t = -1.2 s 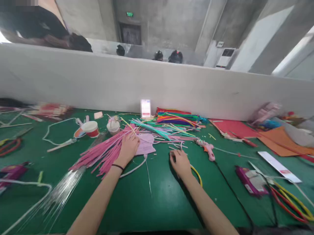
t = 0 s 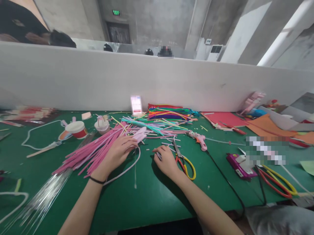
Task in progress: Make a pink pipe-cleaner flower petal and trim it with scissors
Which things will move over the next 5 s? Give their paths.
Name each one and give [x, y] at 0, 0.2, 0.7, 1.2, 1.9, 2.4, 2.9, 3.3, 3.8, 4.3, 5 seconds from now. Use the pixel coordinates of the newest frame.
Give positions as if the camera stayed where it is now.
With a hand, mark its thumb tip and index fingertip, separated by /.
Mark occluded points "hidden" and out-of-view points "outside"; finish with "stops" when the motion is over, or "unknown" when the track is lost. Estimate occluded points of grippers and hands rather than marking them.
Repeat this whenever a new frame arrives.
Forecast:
light pink pipe-cleaner petal on a wire stem: [139, 136] [133, 141] [135, 147] [145, 157] [149, 156] [149, 157] [148, 161] [153, 163] [153, 160] [153, 163] [151, 157]
single light pink pipe cleaner: [128, 170] [128, 170] [139, 173] [152, 151] [149, 143] [149, 143] [151, 145] [153, 147] [152, 145] stops
left hand: [133, 148]/[138, 147] [128, 141]/[129, 139] [133, 138]/[132, 136] [140, 143]/[141, 141] [140, 138]/[141, 133] [147, 146]/[145, 137] [148, 149]/[151, 142] [151, 153]/[151, 143] [149, 147]/[147, 143] [151, 149]/[148, 143] [151, 148]/[146, 136]
right hand: [156, 155]/[153, 153] [142, 159]/[140, 152] [154, 170]/[151, 168] [164, 156]/[159, 157] [155, 146]/[153, 146] [158, 151]/[151, 149] [154, 160]/[146, 160] [159, 151]/[155, 146] [159, 147]/[162, 136] [158, 146]/[161, 142] [155, 150]/[163, 134]

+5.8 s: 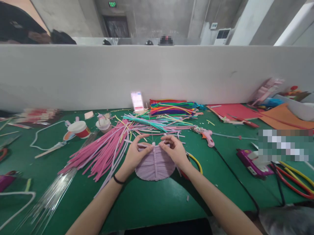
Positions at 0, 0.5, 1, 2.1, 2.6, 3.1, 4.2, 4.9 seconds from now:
light pink pipe-cleaner petal on a wire stem: [155, 164] [156, 148] [153, 165] [159, 151] [159, 151] [159, 150] [158, 149] [159, 147]
single light pink pipe cleaner: [154, 144] [123, 153] [130, 186] [156, 166] [157, 166] [159, 165] [157, 164] [156, 162]
left hand: [154, 147]/[149, 136] [151, 154]/[153, 152] [147, 211]/[157, 185] [148, 157]/[148, 159] [150, 157]/[151, 161] [149, 153]/[151, 159] [156, 159]/[151, 148] [155, 156]/[156, 156]
right hand: [160, 144]/[161, 140] [163, 147]/[165, 136] [174, 184]/[163, 174] [165, 161]/[162, 157] [163, 156]/[161, 154] [163, 155]/[162, 153] [160, 159]/[158, 158] [159, 156]/[160, 158]

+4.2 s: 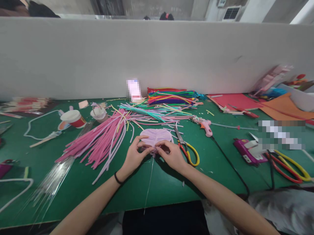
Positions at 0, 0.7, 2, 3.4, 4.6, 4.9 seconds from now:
light pink pipe-cleaner petal on a wire stem: [156, 138] [156, 137] [152, 133] [148, 128] [130, 120] [130, 120]
single light pink pipe cleaner: [154, 153] [153, 151] [154, 141] [149, 143] [147, 137] [147, 137]
left hand: [153, 148]/[148, 138] [152, 146]/[153, 146] [136, 142]/[135, 145] [143, 144]/[141, 135] [142, 133]/[137, 127] [142, 133]/[138, 127]
right hand: [157, 148]/[155, 148] [156, 146]/[158, 147] [171, 136]/[172, 138] [169, 138]/[169, 139] [157, 132]/[157, 123] [158, 128]/[162, 119]

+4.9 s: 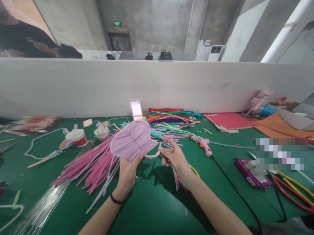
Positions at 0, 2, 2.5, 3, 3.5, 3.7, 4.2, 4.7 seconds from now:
light pink pipe-cleaner petal on a wire stem: [132, 140] [141, 146] [144, 146] stops
single light pink pipe cleaner: [148, 157] hidden [152, 161] [152, 161] [153, 161] [153, 162] [153, 161] [156, 159]
left hand: [144, 153]/[140, 147] [150, 156]/[142, 142] [154, 159]/[148, 145] [154, 159]/[151, 148] [154, 160]/[149, 148] [154, 160]/[150, 149] [153, 160]/[149, 150] [155, 162]/[150, 149]
right hand: [159, 148]/[162, 139] [226, 183]/[198, 169] [158, 157]/[160, 153] [161, 155]/[163, 152] [166, 151]/[165, 152] [165, 152]/[166, 154] stops

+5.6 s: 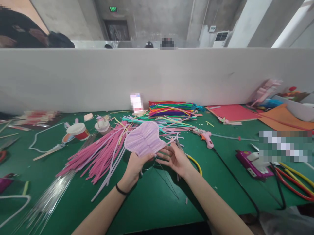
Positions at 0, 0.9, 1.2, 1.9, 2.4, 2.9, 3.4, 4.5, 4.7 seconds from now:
light pink pipe-cleaner petal on a wire stem: [144, 139] [145, 140] [147, 140] [147, 139] [146, 140] [154, 136] [153, 135] [159, 133] [163, 132]
single light pink pipe cleaner: [165, 145] hidden hidden hidden hidden hidden hidden [157, 152] [159, 150]
left hand: [155, 153]/[151, 144] [157, 155]/[153, 144] [156, 158]/[154, 147] [155, 155]/[153, 144] [156, 157]/[153, 145] [154, 153]/[153, 155] stops
right hand: [170, 140]/[162, 146] [164, 144]/[161, 149] [167, 143]/[166, 150] [157, 154]/[157, 156] [155, 156]/[155, 154] [161, 149]/[163, 145] [159, 150]/[160, 147] [164, 148]/[165, 146] [166, 145]/[168, 144]

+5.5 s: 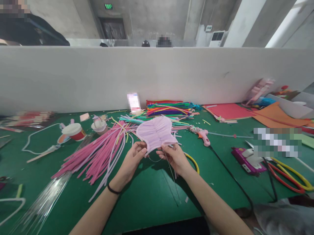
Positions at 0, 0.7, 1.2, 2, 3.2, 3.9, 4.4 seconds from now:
light pink pipe-cleaner petal on a wire stem: [156, 133] [158, 132] [158, 133] [158, 132] [150, 140] [151, 139] [153, 138]
single light pink pipe cleaner: [155, 148] [156, 150] [156, 149] hidden [145, 163] hidden hidden
left hand: [148, 149]/[147, 146] [150, 153]/[149, 156] [146, 149]/[146, 157] [150, 154]/[157, 152] [154, 156]/[154, 150] [155, 159]/[154, 157] [156, 159]/[153, 163]
right hand: [163, 146]/[162, 145] [162, 147]/[162, 145] [162, 146]/[163, 144] [163, 146]/[164, 144] [158, 152]/[159, 148] [155, 155]/[155, 156] [156, 153]/[157, 152]

